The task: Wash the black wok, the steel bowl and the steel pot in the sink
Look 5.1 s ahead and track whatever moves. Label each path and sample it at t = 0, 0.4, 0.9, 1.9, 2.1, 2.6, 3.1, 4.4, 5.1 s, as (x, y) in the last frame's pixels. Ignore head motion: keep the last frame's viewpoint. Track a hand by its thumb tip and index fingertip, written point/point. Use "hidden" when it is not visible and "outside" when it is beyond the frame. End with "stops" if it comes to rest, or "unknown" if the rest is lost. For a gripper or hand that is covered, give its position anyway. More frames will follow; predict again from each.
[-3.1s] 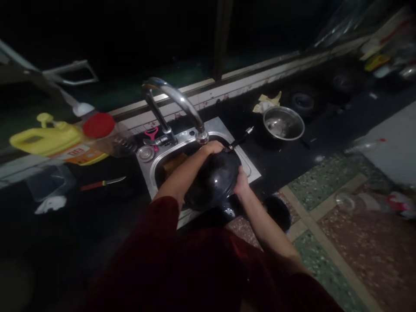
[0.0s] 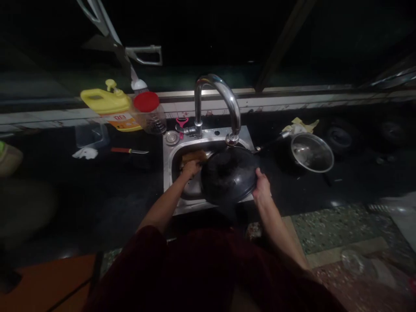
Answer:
black wok: (231, 177) (264, 166) (279, 183) (282, 233) (281, 228) (288, 198) (263, 194) (225, 173) (216, 166)
left hand: (200, 165)/(202, 162) (209, 168)/(210, 163) (320, 156)/(315, 120) (259, 271)/(283, 272) (241, 229)/(249, 218) (238, 209)/(239, 198) (226, 192)/(227, 183) unknown

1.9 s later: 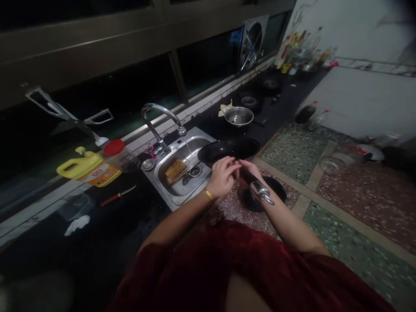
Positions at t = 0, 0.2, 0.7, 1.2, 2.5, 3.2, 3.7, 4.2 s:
black wok: (229, 151) (233, 153) (231, 139) (224, 151) (190, 151) (185, 154) stops
left hand: (231, 175)/(239, 165) (220, 172)/(221, 165) (211, 164)/(209, 160) (207, 169)/(205, 164) unknown
right hand: (237, 162)/(234, 159) (241, 170)/(240, 170) (257, 161)/(254, 157) (247, 167)/(244, 154) (202, 156)/(204, 155) (182, 132)/(185, 132) (184, 139)/(186, 138) (180, 146)/(181, 145)

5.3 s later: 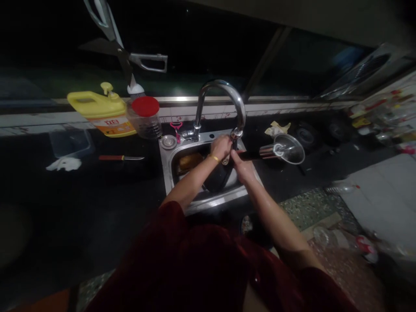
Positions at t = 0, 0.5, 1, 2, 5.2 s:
black wok: (220, 171) (224, 168) (228, 167) (226, 167) (339, 222)
left hand: (232, 145)/(231, 146) (232, 148)/(231, 149) (233, 155)/(232, 157) (234, 144)/(234, 145) unknown
right hand: (233, 148)/(235, 153) (240, 141)/(241, 149) (246, 137)/(245, 145) (242, 138)/(241, 146) (314, 234)/(308, 229)

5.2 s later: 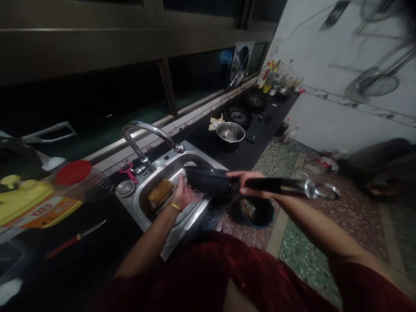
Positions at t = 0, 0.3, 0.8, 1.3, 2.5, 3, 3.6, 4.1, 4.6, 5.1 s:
black wok: (208, 181) (222, 184) (228, 189) (222, 162) (248, 101) (247, 104) stops
steel ladle with wooden handle: (176, 180) (176, 180) (176, 180) (176, 180) (176, 180) (176, 180) (176, 180) (181, 187) (189, 169) (199, 148)
right hand: (241, 190)/(244, 188) (251, 218)/(247, 212) (247, 224)/(244, 230) unknown

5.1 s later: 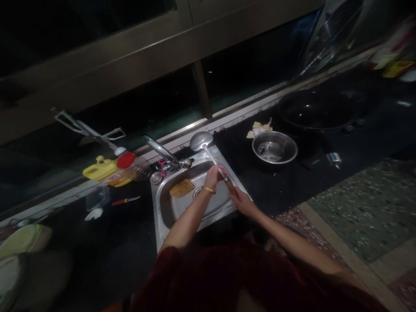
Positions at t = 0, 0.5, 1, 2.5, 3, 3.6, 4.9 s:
steel ladle with wooden handle: (215, 163) (219, 189) (216, 190) (221, 186) (216, 184) (216, 194) hidden
brown dishcloth: (181, 188) (181, 188) (181, 188) (202, 170) (213, 183) (200, 175) (214, 191)
left hand: (218, 164)/(222, 169) (185, 192)/(181, 185) (175, 180)/(172, 171) (205, 173)/(204, 167) (213, 185)/(216, 181) (205, 180)/(205, 173) (202, 177)/(202, 175)
right hand: (230, 195)/(228, 191) (240, 208)/(237, 201) (232, 209)/(232, 203) (239, 205)/(238, 197) (231, 203)/(228, 197) (235, 208)/(233, 215) (317, 119)/(315, 114)

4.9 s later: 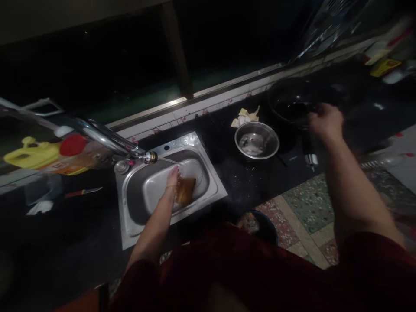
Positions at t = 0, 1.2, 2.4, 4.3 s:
steel bowl: (257, 140) (163, 180) (174, 183) (121, 208)
left hand: (177, 169)/(178, 166) (147, 189)/(144, 189) (142, 171)/(141, 162) (44, 158)/(41, 154)
right hand: (306, 117)/(304, 110) (174, 193)/(173, 190) (184, 192)/(184, 189) (39, 153)/(32, 148)

